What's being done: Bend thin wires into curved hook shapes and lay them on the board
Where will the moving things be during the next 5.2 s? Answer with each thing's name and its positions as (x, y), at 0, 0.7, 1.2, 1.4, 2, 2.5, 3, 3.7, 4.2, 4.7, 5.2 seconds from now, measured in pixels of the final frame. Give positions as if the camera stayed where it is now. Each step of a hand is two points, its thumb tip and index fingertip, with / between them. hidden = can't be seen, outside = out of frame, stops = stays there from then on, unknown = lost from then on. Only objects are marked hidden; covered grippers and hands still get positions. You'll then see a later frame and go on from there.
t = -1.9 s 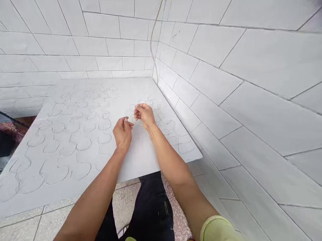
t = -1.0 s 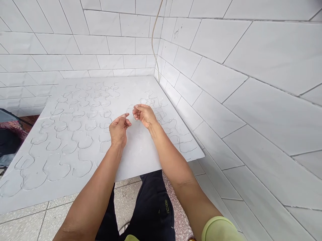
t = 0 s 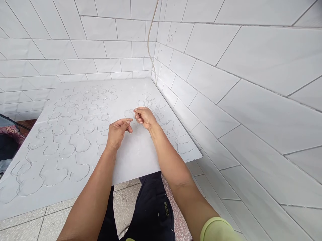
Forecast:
thin metal wire: (132, 116) (130, 120) (128, 122) (129, 120) (129, 120) (129, 119) (129, 120) (128, 120) (125, 119) (126, 119) (132, 111)
left hand: (131, 121)/(133, 120) (131, 123)/(132, 124) (132, 125)/(131, 125) (130, 123)/(131, 124) (130, 126)/(131, 127) (128, 124)/(130, 126) (127, 125)/(128, 127) (126, 126)/(127, 127) (125, 124)/(125, 122) (123, 126)/(128, 126) (115, 118)/(122, 126)
right hand: (134, 110)/(136, 111) (132, 112)/(131, 113) (131, 117)/(130, 118) (131, 114)/(131, 116) (132, 117)/(131, 119) (131, 110)/(130, 116) (136, 120)/(133, 119) (135, 119)/(131, 120) (131, 120)/(129, 125) (132, 119)/(130, 124) (139, 111)/(134, 112)

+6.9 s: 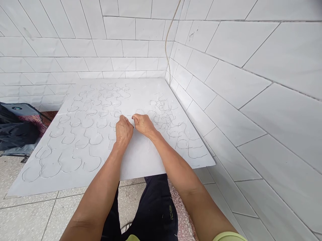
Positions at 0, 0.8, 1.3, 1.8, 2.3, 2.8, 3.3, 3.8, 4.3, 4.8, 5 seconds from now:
thin metal wire: (129, 118) (133, 116) (133, 113) (134, 113) (138, 116) (140, 115) (137, 113) stops
left hand: (131, 118)/(130, 120) (129, 116)/(131, 114) (132, 116)/(135, 118) (134, 116)/(134, 113) (137, 114)/(138, 120) (140, 114)/(140, 120) (134, 110)/(138, 119) (130, 109)/(135, 121) (130, 110)/(133, 120) (129, 109)/(133, 121) (128, 108)/(132, 120)
right hand: (136, 120)/(134, 124) (136, 117)/(134, 121) (134, 112)/(134, 111) (138, 107)/(136, 111) (144, 109)/(141, 113) (143, 111)/(141, 116) (144, 109)/(140, 114) (145, 107)/(141, 114) (141, 110)/(137, 117) (142, 111)/(140, 116) (143, 112)/(140, 115)

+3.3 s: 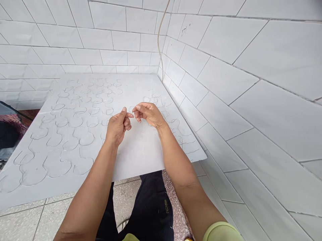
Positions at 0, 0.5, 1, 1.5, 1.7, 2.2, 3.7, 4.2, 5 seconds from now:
left hand: (128, 107)/(132, 117) (123, 106)/(129, 119) (124, 107)/(126, 118) (122, 106)/(126, 118) (121, 105)/(126, 118) (121, 105)/(127, 118) (130, 108)/(134, 113) (134, 112)/(132, 118) (134, 114)/(134, 117)
right hand: (138, 106)/(134, 112) (140, 103)/(135, 112) (135, 108)/(130, 114) (136, 108)/(134, 113) (137, 109)/(134, 113) (133, 110)/(131, 112) (136, 107)/(133, 108) (134, 108)/(132, 108) (133, 110)/(133, 112)

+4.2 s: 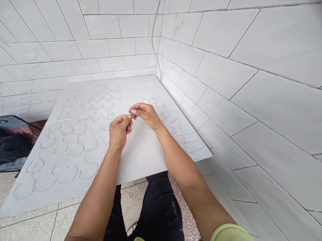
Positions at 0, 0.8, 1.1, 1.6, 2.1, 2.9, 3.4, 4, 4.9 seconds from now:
right hand: (132, 112)/(130, 112) (131, 114)/(132, 116) (129, 113)/(129, 115) (135, 107)/(133, 112) (137, 105)/(135, 110) (135, 112)/(135, 114) (133, 110)/(137, 118) (135, 111)/(130, 113) (130, 111)/(127, 110)

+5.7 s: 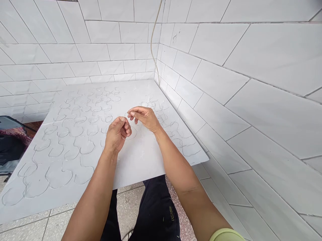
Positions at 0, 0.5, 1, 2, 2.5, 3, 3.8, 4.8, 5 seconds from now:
thin metal wire: (127, 115) (126, 115) (124, 117) (123, 117) (123, 115) (123, 115) (118, 120) (123, 111) (127, 109)
left hand: (127, 119)/(127, 123) (125, 117)/(125, 121) (123, 117)/(125, 120) (118, 116)/(120, 119) (114, 115)/(120, 116) (122, 121)/(124, 119) (112, 118)/(116, 118) (115, 116)/(113, 116) (140, 123)/(141, 129)
right hand: (131, 113)/(128, 114) (130, 116)/(130, 123) (128, 121)/(130, 126) (127, 116)/(129, 120) (128, 117)/(127, 121) (130, 116)/(127, 120) (127, 123)/(127, 130) (133, 117)/(133, 123) (135, 116)/(136, 122)

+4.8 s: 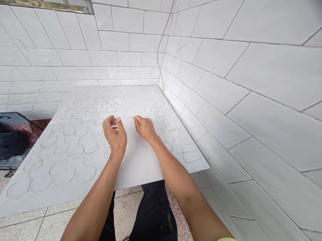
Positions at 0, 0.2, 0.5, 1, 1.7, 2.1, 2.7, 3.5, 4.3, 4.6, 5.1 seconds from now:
thin metal wire: (128, 114) (132, 113) (136, 110) (127, 105) (122, 109) stops
thin metal wire: hidden hidden hidden hidden hidden (144, 120) (147, 116) (141, 127) (142, 130) (142, 131) (140, 128)
left hand: (121, 119)/(119, 118) (145, 127)/(145, 132) (156, 148)/(153, 156) (157, 152)/(156, 158) (157, 152)/(156, 157) (157, 150)/(155, 156) (157, 148)/(154, 156) (139, 125)/(141, 128) (139, 125)/(140, 129) (140, 125)/(140, 129) (136, 125)/(136, 128)
right hand: (137, 121)/(137, 127) (139, 120)/(140, 125) (141, 117)/(141, 121) (132, 105)/(131, 107) (128, 109)/(129, 110) (140, 120)/(141, 117) (145, 111)/(146, 111) (143, 116)/(145, 118) (145, 115)/(145, 119) (145, 115)/(146, 120) (144, 116)/(143, 119)

